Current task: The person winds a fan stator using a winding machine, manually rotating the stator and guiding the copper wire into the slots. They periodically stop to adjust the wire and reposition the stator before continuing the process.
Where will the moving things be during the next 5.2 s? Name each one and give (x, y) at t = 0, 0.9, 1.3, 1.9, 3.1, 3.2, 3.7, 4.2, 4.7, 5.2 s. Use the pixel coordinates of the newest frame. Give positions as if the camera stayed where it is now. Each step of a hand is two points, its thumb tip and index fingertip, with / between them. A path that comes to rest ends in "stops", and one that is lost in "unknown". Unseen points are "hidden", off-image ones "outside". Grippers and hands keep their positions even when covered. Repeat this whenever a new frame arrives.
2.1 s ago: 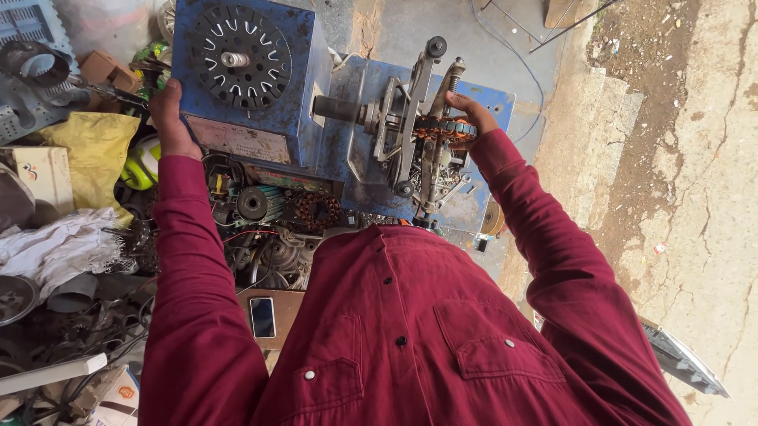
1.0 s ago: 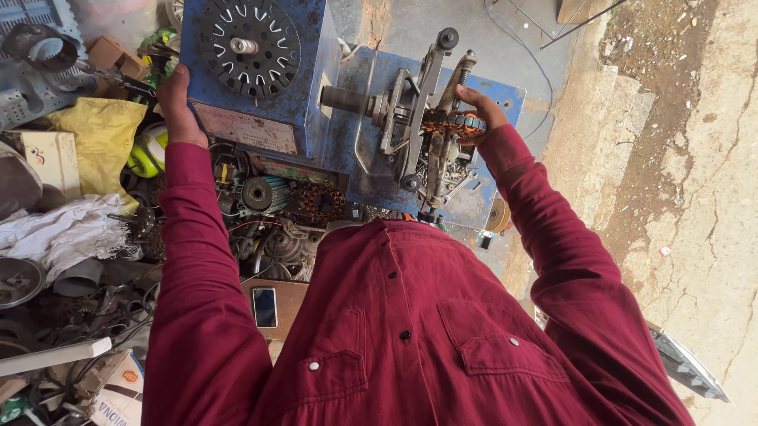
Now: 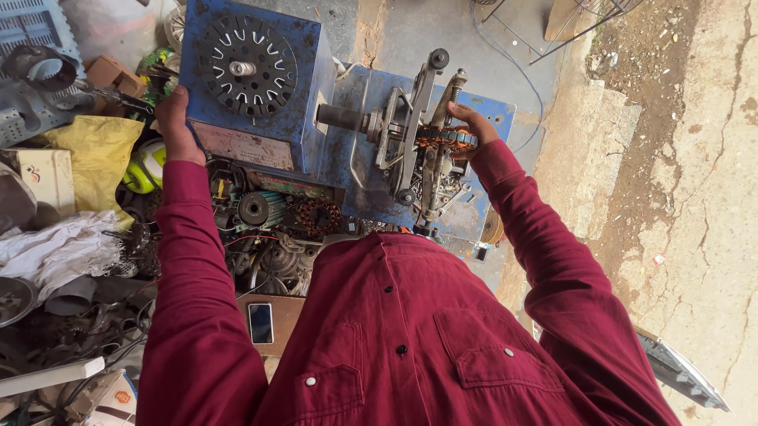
copper-wound fan stator: (447, 140) (445, 139) (444, 141) (442, 139) (466, 138) (464, 137) (453, 140) (470, 139) (459, 121) (467, 124)
left hand: (180, 91)/(187, 96) (177, 94)/(177, 91) (173, 92)/(175, 91) (175, 106)/(172, 103) (208, 99)/(206, 95) (204, 92)/(201, 88) (192, 99)/(195, 101) (204, 102)/(198, 100) (437, 157)/(436, 112) (445, 106)/(432, 110)
right hand: (454, 103)/(452, 104) (454, 104)/(451, 105) (451, 106)/(451, 106) (449, 108)/(437, 110) (463, 111)/(456, 100) (461, 121)/(456, 102) (470, 110)/(469, 108) (453, 146)/(466, 142) (454, 133)/(481, 116) (461, 134)/(489, 114)

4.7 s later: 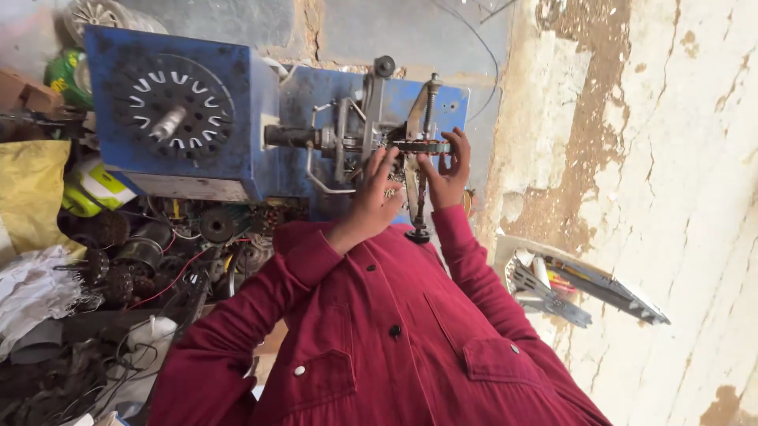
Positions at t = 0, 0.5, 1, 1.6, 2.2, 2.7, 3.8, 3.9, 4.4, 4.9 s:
copper-wound fan stator: (422, 147) (430, 145) (426, 148) (427, 157) (430, 146) (415, 143) (404, 153) stops
left hand: (405, 189)/(397, 146) (404, 131)/(392, 136) (425, 127)/(412, 127) (399, 141)/(393, 149) (407, 95)/(405, 98) (399, 88)/(397, 92) (8, 208)/outside (6, 178)/outside (69, 170)/(68, 179) (282, 209)/(288, 210)
right hand: (418, 156)/(443, 134) (425, 156)/(450, 130) (449, 137)/(432, 139) (410, 187)/(415, 170) (462, 139)/(456, 137) (430, 135)/(438, 127) (411, 153)/(403, 146) (410, 151)/(400, 144) (418, 107)/(408, 125) (393, 125)/(397, 119)

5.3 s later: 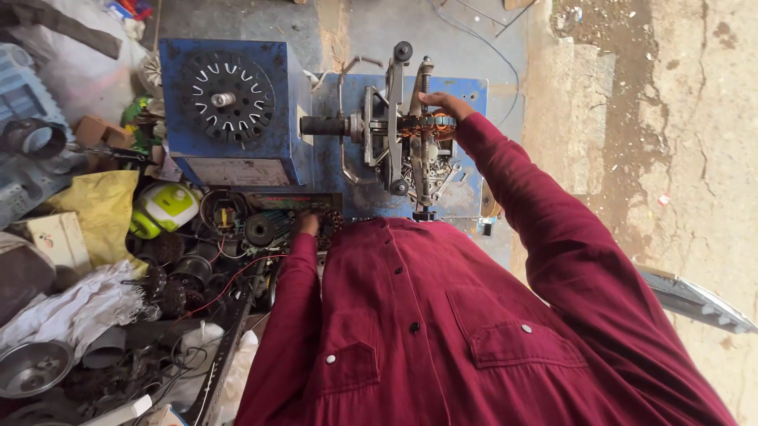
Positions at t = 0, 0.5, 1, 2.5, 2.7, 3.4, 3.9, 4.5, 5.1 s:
left hand: (311, 201)/(314, 203) (152, 147)/(165, 135) (169, 133)/(169, 129) (158, 137)/(157, 138) (158, 135)/(152, 134) (161, 134)/(159, 137) (161, 132)/(162, 148) stops
right hand: (422, 93)/(421, 97) (422, 92)/(428, 85) (421, 94)/(427, 87) (422, 90)/(428, 84) (423, 89)/(430, 83) stops

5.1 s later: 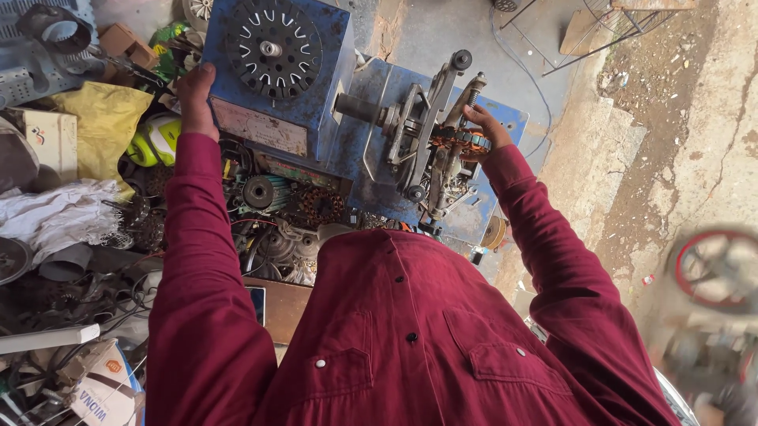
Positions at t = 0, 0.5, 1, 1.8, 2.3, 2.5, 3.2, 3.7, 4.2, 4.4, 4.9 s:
left hand: (208, 70)/(207, 83) (218, 73)/(217, 90) (214, 70)/(208, 91) (211, 68)/(211, 85) (212, 67)/(216, 71) (212, 65)/(209, 84) (211, 66)/(212, 83) (209, 67)/(210, 76) (205, 64)/(202, 67) (206, 67)/(212, 73) (204, 60)/(208, 57)

